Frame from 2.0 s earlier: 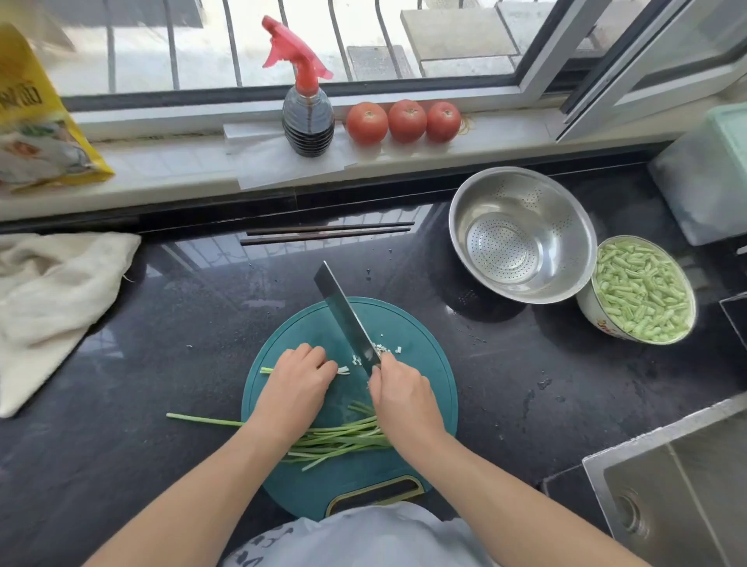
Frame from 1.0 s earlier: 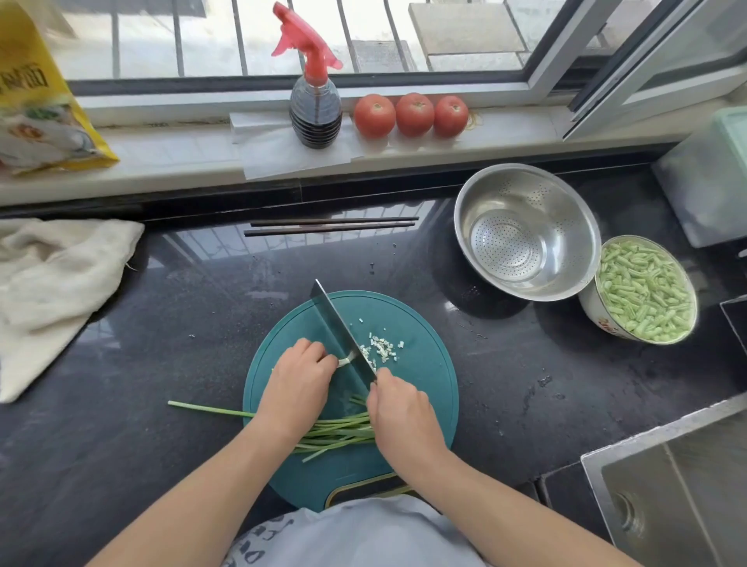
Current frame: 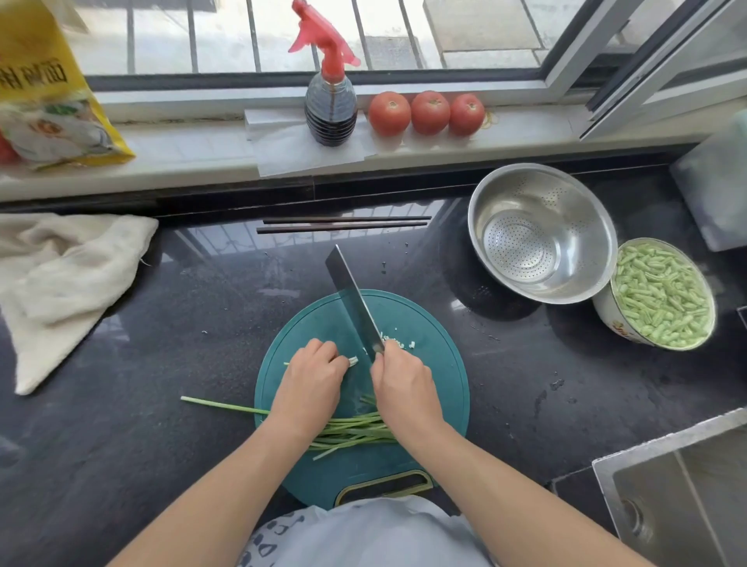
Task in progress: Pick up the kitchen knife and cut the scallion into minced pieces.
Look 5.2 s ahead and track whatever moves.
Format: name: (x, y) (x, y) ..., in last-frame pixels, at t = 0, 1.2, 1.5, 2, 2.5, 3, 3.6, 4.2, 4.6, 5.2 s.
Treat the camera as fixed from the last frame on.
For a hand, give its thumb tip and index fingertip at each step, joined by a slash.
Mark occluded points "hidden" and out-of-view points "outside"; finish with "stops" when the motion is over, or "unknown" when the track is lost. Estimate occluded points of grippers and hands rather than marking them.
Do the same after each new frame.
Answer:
kitchen cleaver: (355, 300) (365, 330) (349, 311) (356, 335) (356, 313) (351, 331) (358, 325) (356, 321) (336, 317) (351, 331)
small bunch of scallion stalks: (323, 364) (339, 363) (338, 365) (336, 368) (334, 368) (335, 369) (338, 368) (335, 370) (338, 368) (342, 370)
left hand: (331, 376)/(337, 375) (339, 381)/(349, 376) (338, 388)/(350, 381) (339, 388)/(352, 378) (343, 389)/(354, 375) (330, 383)/(337, 375) (334, 377)/(338, 380) (340, 372)/(341, 376) (339, 377)/(344, 381) (337, 372)/(335, 365)
right hand: (381, 353)/(385, 368) (400, 379)/(406, 397) (380, 362)/(388, 378) (390, 387)/(398, 404) (387, 360)/(392, 377) (386, 383)/(393, 401) (391, 376)/(398, 393) (391, 372)/(398, 389) (373, 367)/(379, 381) (387, 383)/(393, 401)

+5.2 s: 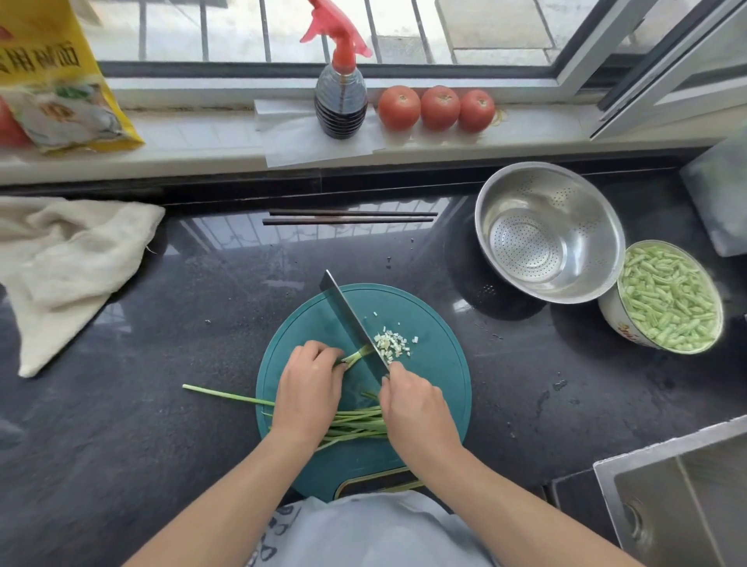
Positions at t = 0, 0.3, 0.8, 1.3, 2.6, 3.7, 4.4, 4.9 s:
kitchen cleaver: (355, 324) (345, 319) (348, 331) (368, 314) (336, 309) (348, 307) (339, 318) (339, 293)
small bunch of scallion stalks: (344, 364) (340, 364) (339, 366) (340, 364) (337, 368) (334, 376) stops
left hand: (340, 366)/(338, 358) (344, 363)/(346, 366) (344, 360)/(345, 368) (352, 357)/(353, 365) (344, 363)/(346, 369) (337, 369)/(335, 377) stops
right hand: (389, 377)/(395, 395) (377, 368)/(383, 381) (385, 382)/(390, 397) (397, 363)/(403, 379) (368, 361)/(373, 373) (381, 360)/(388, 377) (372, 371)/(378, 387) (366, 344)/(372, 362)

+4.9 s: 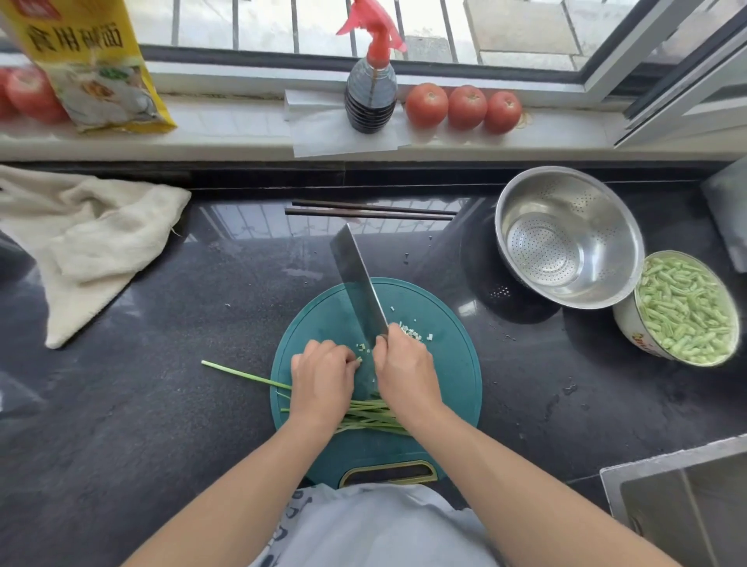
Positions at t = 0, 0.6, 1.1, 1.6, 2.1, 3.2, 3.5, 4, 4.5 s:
kitchen cleaver: (360, 284) (345, 290) (341, 312) (347, 319) (409, 314) (428, 345) (432, 334) (410, 316) (422, 322)
small bunch of scallion stalks: (344, 367) (341, 366) (339, 368) hidden hidden hidden (362, 336) (353, 339) (342, 336)
large bunch of long scallions: (358, 415) (358, 415) (358, 415) (335, 412) (366, 413) (326, 399) (337, 397) stops
left hand: (353, 358)/(352, 366) (347, 355)/(348, 365) (336, 360)/(341, 367) (312, 386)/(311, 389) (349, 443)/(355, 395) (368, 377)/(364, 367) (350, 342)/(352, 347) (340, 328)/(338, 324) (308, 353)/(324, 349)
right hand: (383, 335)/(388, 353) (368, 342)/(372, 358) (366, 368)/(371, 382) (379, 369)/(388, 388) (439, 356)/(447, 374) (461, 398)/(471, 423) (464, 390)/(475, 414) (440, 365)/(447, 388) (454, 374)/(461, 396)

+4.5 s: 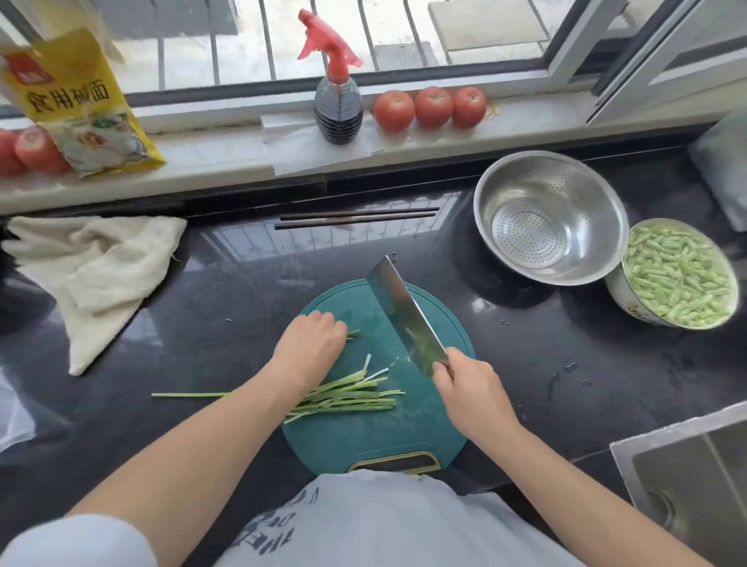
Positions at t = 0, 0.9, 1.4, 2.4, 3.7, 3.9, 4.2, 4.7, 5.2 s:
kitchen cleaver: (407, 316) (408, 333) (412, 334) (404, 323) (434, 322) (412, 273) (325, 250) (322, 246) (355, 240)
small bunch of scallion stalks: (336, 338) (311, 344) (331, 342) stops
left hand: (307, 357)/(320, 351) (325, 394)/(321, 395) (310, 357)/(315, 360) (305, 342)/(309, 329) (304, 326)/(310, 325) (327, 312)/(329, 309) (305, 316)/(309, 301) (301, 322)/(307, 322) (294, 312)/(298, 317)
right hand: (442, 362)/(451, 382) (444, 378)/(456, 400) (446, 378)/(454, 400) (439, 366)/(447, 387) (468, 378)/(485, 403) (445, 332)/(456, 356) (350, 296)/(354, 310) (343, 292)/(346, 305) (379, 294)/(383, 313)

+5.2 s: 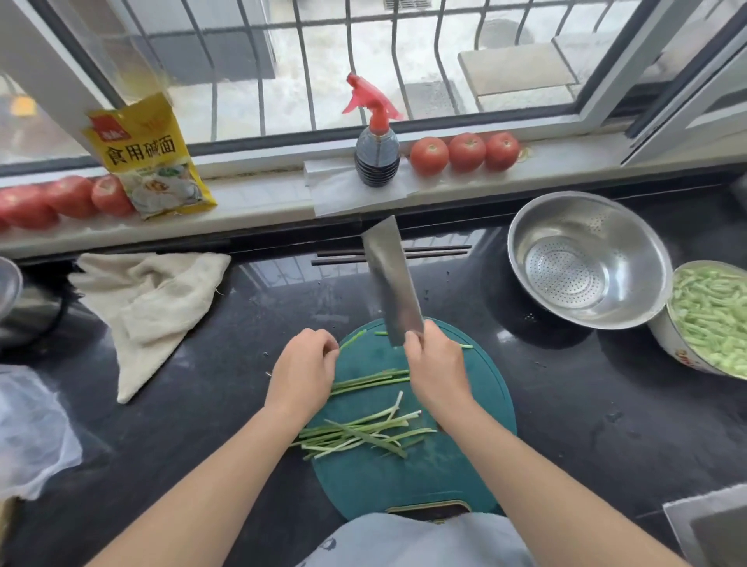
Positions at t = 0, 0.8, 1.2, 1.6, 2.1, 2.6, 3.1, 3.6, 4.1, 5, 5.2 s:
kitchen cleaver: (393, 281) (513, 309) (479, 323) (429, 357) (449, 364) (439, 353) (450, 354) (451, 359) (437, 351) (412, 325) (415, 325)
left hand: (331, 348)/(334, 353) (416, 329)/(423, 329) (359, 331)/(369, 332) (337, 368)/(347, 363) (371, 398)/(368, 380) (381, 381)/(390, 374) (374, 376)/(377, 353) (358, 392)/(363, 395) (367, 377)/(380, 367) (377, 386)/(387, 368) (373, 388)/(386, 370)
right hand: (417, 333)/(421, 353) (535, 364)/(535, 383) (506, 376)/(514, 395) (463, 401)/(470, 423) (476, 417)/(482, 438) (464, 406)/(467, 425) (477, 407)/(487, 428) (478, 412)/(484, 435) (463, 402)/(466, 421) (436, 380)/(436, 392) (435, 375)/(437, 388)

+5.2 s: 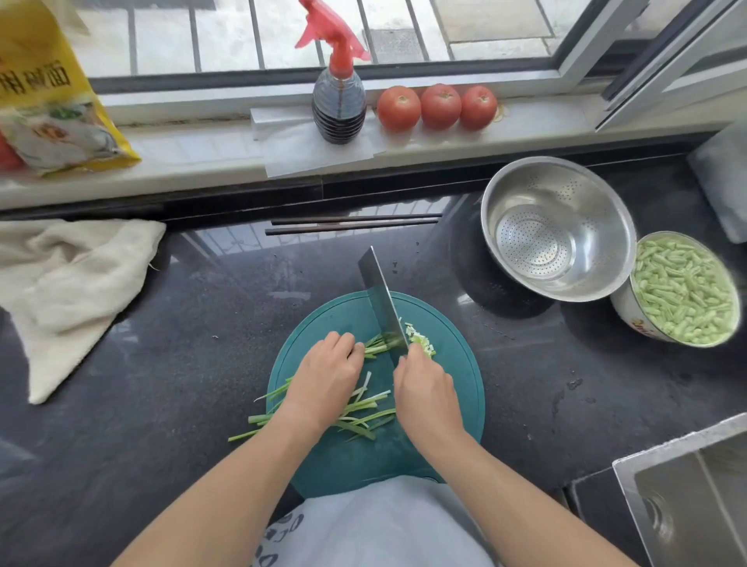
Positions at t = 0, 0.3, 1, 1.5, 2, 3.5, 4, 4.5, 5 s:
kitchen cleaver: (384, 304) (394, 315) (393, 300) (377, 305) (392, 320) (387, 322) (360, 296) (362, 325) (364, 308)
left hand: (339, 371)/(352, 351) (339, 372)/(352, 355) (340, 375)/(350, 364) (340, 375)/(349, 363) (339, 376)/(349, 364) (335, 374)/(348, 363) (335, 381)/(344, 378) (338, 382)/(348, 379) (340, 384)/(350, 369)
right hand: (405, 356)/(407, 370) (417, 367)/(417, 381) (414, 354)/(414, 365) (404, 363)/(405, 374) (417, 377)/(418, 393) (414, 378)/(416, 390) (386, 351)/(390, 362) (394, 380)/(395, 393) (394, 359)/(397, 370)

